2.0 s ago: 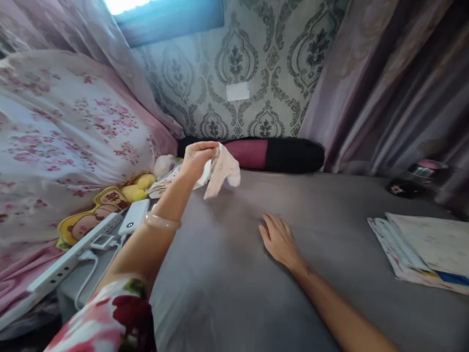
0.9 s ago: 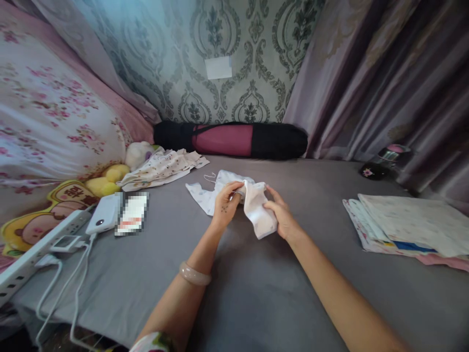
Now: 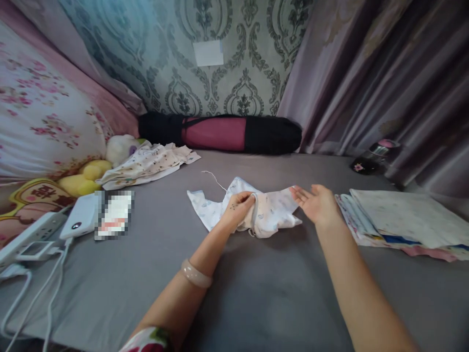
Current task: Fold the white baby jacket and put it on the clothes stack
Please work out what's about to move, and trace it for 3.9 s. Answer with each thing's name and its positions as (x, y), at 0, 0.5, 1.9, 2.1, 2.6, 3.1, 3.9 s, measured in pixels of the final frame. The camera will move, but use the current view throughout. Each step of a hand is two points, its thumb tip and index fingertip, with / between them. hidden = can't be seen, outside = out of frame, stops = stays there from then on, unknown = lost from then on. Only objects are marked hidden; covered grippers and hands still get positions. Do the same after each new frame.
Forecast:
white baby jacket with blue trim: (253, 210) (254, 210) (259, 198) (257, 199) (251, 188) (254, 180) (245, 232)
left hand: (257, 196)/(260, 198) (254, 193)/(254, 196) (222, 173)/(223, 175) (215, 158)/(217, 155) (208, 135)/(216, 139) (206, 135)/(215, 134) (220, 182)/(219, 184)
right hand: (308, 181)/(298, 178) (274, 196)/(269, 199) (289, 180)/(284, 179) (302, 168)/(294, 163) (304, 152)/(298, 150) (309, 148)/(302, 144) (272, 187)/(272, 188)

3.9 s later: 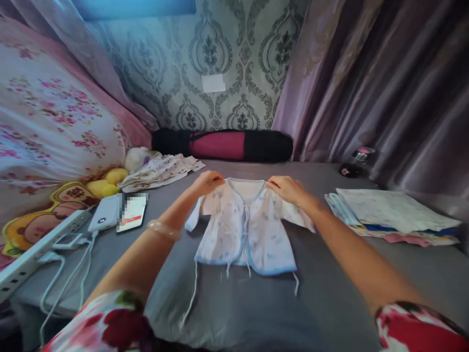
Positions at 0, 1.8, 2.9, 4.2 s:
white baby jacket with blue trim: (246, 225) (243, 211) stops
right hand: (268, 185)/(268, 187) (296, 209)/(301, 211) (267, 188)/(267, 184) (254, 231)/(250, 230)

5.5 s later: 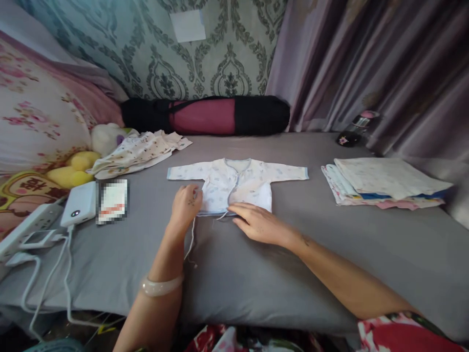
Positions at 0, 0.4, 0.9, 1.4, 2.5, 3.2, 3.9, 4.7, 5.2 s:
left hand: (200, 192)/(201, 189) (206, 198)/(201, 192) (204, 202)/(207, 198) (228, 199)/(231, 197) (235, 209)/(234, 212) (237, 198)/(232, 208) (232, 202)/(231, 208) (238, 200)/(243, 186) (242, 205)/(240, 191)
right hand: (237, 218)/(226, 212) (270, 216)/(267, 199) (281, 220)/(273, 216) (255, 201)/(258, 185) (241, 173)/(240, 169) (233, 167)/(232, 164) (245, 176)/(245, 170) (241, 194)/(237, 183) (242, 174)/(246, 165)

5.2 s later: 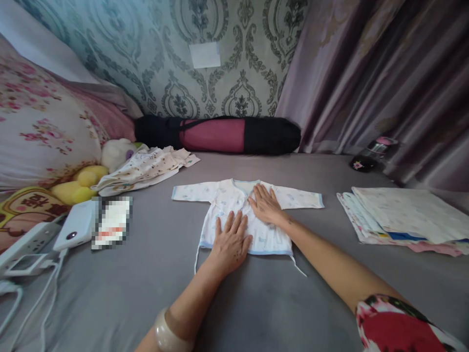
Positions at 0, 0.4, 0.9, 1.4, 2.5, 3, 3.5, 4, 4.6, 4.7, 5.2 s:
left hand: (249, 237)/(247, 218) (251, 237)/(247, 219) (227, 225)/(217, 211) (206, 212)/(208, 211) (211, 216)/(204, 219) (208, 254)/(200, 253) (165, 219)/(160, 230) (256, 211)/(261, 211) (278, 216)/(278, 208) (278, 215)/(279, 209) (282, 213)/(281, 207)
right hand: (249, 199)/(254, 187) (252, 188)/(257, 179) (219, 201)/(217, 190) (220, 189)/(221, 179) (282, 220)/(282, 221) (283, 251)/(282, 241) (293, 254)/(295, 252) (294, 215)/(291, 217) (295, 207)/(285, 205) (295, 206)/(285, 205) (314, 197)/(319, 200)

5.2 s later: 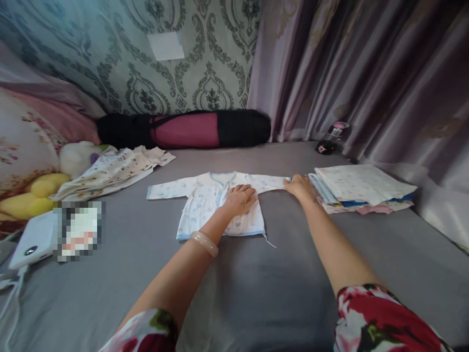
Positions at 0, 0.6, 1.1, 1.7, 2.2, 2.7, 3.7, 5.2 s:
left hand: (256, 197)/(256, 192) (256, 193)/(251, 177) (257, 197)/(252, 179) (215, 189)/(217, 180) (212, 193)/(218, 179) (221, 193)/(221, 185) (224, 196)/(224, 185) (158, 190)/(155, 187)
right hand: (285, 180)/(290, 182) (282, 163)/(280, 163) (262, 157)/(260, 157) (235, 169)/(236, 167) (219, 185)/(222, 179) (227, 185)/(235, 175) (235, 179)/(242, 171) (200, 184)/(202, 174)

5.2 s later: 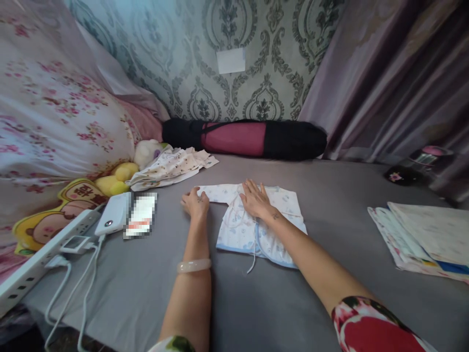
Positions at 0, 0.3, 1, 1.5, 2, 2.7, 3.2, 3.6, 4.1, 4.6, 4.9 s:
left hand: (203, 192)/(200, 188) (202, 194)/(194, 190) (203, 182)/(199, 183) (214, 174)/(211, 177) (236, 172)/(234, 176) (243, 193)/(244, 187) (248, 200)/(247, 192) (250, 200)/(249, 192) (260, 204)/(262, 194) (260, 199)/(261, 191) (260, 200)/(259, 191)
right hand: (242, 194)/(243, 184) (241, 195)/(244, 185) (234, 193)/(235, 190) (226, 198)/(234, 187) (264, 186)/(259, 188) (265, 196)/(261, 193) (273, 200)/(276, 198) (275, 201)/(275, 193) (264, 203)/(262, 193) (268, 198)/(270, 190) (269, 199)/(270, 191)

